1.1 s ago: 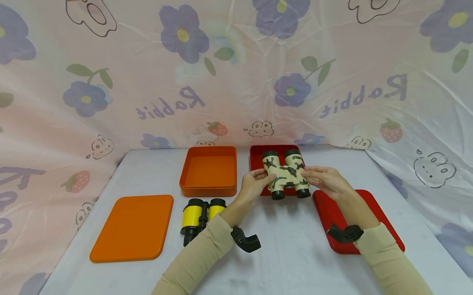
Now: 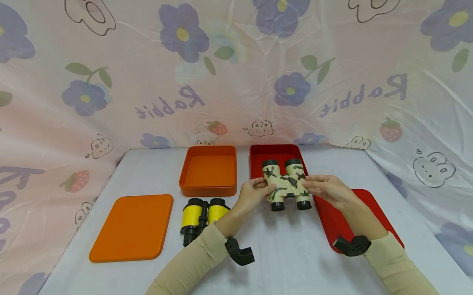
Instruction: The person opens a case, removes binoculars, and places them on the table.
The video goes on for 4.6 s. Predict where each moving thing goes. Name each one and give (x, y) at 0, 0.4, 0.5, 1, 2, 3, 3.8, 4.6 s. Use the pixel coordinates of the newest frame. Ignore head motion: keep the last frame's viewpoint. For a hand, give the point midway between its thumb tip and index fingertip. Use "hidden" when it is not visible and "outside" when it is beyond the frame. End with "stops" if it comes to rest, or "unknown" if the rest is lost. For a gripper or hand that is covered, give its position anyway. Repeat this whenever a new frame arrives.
camouflage binoculars: (287, 185) (288, 189) (288, 191) (287, 198) (287, 212) (286, 221) (286, 220) hidden
left hand: (273, 183) (273, 186) (273, 188) (273, 195) (273, 211) (273, 220) (275, 218) unknown
right hand: (306, 183) (308, 185) (307, 187) (307, 193) (306, 209) (302, 218) (303, 217) unknown

